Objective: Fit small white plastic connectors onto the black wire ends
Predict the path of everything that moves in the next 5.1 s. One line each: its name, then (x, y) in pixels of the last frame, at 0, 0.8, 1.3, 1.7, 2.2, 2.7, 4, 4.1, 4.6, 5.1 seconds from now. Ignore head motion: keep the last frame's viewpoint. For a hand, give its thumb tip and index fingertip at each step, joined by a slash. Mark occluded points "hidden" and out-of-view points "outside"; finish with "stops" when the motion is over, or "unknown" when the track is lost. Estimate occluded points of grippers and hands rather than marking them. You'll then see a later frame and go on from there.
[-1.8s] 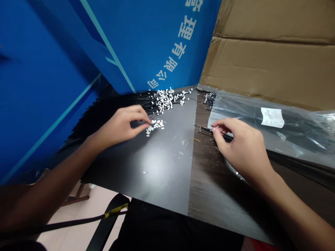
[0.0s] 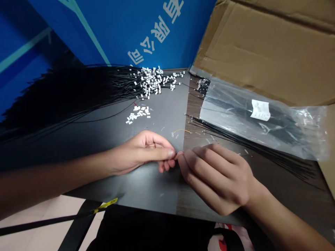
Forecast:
small white plastic connector: (173, 148) (174, 149) (175, 150) (176, 148) (177, 150) (177, 151) (177, 153) stops
thin black wire: (197, 150) (204, 153) (204, 155) (201, 157) (202, 158) (203, 160) (204, 161) stops
left hand: (184, 161)/(175, 165) (174, 152)/(174, 154) (178, 159)/(182, 150) (177, 158)/(181, 146) (176, 158)/(184, 148) (175, 159)/(183, 149) (176, 159)/(184, 154) stops
right hand: (187, 172)/(184, 176) (182, 152)/(179, 157) (179, 157)/(182, 159) (176, 158)/(180, 162) (177, 159)/(180, 162) (178, 158)/(180, 161) (179, 162)/(184, 166) stops

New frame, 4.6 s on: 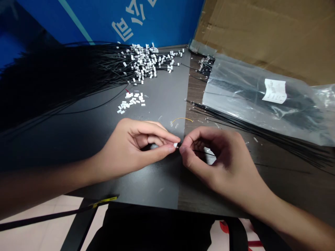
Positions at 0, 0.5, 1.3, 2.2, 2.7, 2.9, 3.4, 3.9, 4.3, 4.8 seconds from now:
thin black wire: (209, 154) (210, 154) (208, 155) (203, 154) stops
right hand: (181, 154)/(185, 159) (182, 154)/(184, 160) (182, 154)/(181, 160) (176, 157)/(179, 159) (172, 156)/(179, 155) (177, 152)/(178, 153) (178, 150)/(181, 152) (179, 154)/(183, 155) (179, 154)/(182, 156) (179, 154)/(180, 156)

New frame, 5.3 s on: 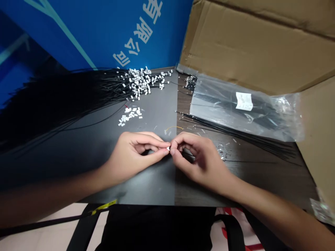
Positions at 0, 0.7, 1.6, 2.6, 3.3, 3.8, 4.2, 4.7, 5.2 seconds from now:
small white plastic connector: (168, 149) (167, 147) (134, 118) hidden hidden hidden hidden hidden hidden
thin black wire: (189, 155) (231, 165) (200, 142) hidden hidden hidden hidden hidden hidden
thin black wire: hidden hidden hidden hidden hidden (201, 126) (192, 138) (190, 143) (219, 134)
left hand: (167, 153)/(174, 150) (168, 153)/(170, 150) (139, 125)/(131, 114) (135, 86)/(139, 83) (138, 115)/(140, 122) (150, 125)/(157, 132) (170, 144)/(173, 141) (175, 147)/(173, 141) (169, 132)/(165, 134)
right hand: (173, 154)/(173, 158) (169, 148)/(169, 155) (188, 116)/(190, 107) (204, 107)/(199, 111) (195, 119)/(189, 124) (191, 124)/(188, 127) (182, 140)/(179, 143) (177, 141)/(175, 145) (238, 137)/(245, 149)

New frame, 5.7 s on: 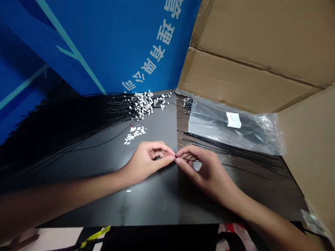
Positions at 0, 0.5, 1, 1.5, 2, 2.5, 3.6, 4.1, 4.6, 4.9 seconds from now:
right hand: (176, 160)/(175, 163) (179, 157)/(181, 163) (178, 158)/(179, 164) (179, 158)/(180, 163) (178, 159)/(180, 163) (178, 159)/(180, 163) (174, 166)/(179, 165) (175, 166)/(179, 167) (177, 169)/(181, 168) (178, 169)/(180, 168)

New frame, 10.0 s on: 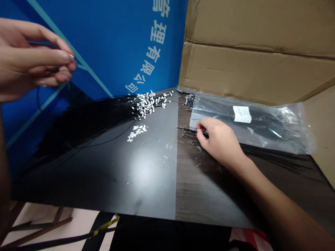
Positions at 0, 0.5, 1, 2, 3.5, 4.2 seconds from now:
small white plastic connector: hidden hidden hidden (168, 151) (198, 170) hidden
thin black wire: hidden hidden hidden (195, 157) (203, 142) (210, 136)
right hand: (201, 130)/(197, 133) (199, 132)/(194, 133) (197, 132)/(192, 133) (176, 154)/(175, 159) (191, 139)/(190, 144) (198, 134)/(196, 135)

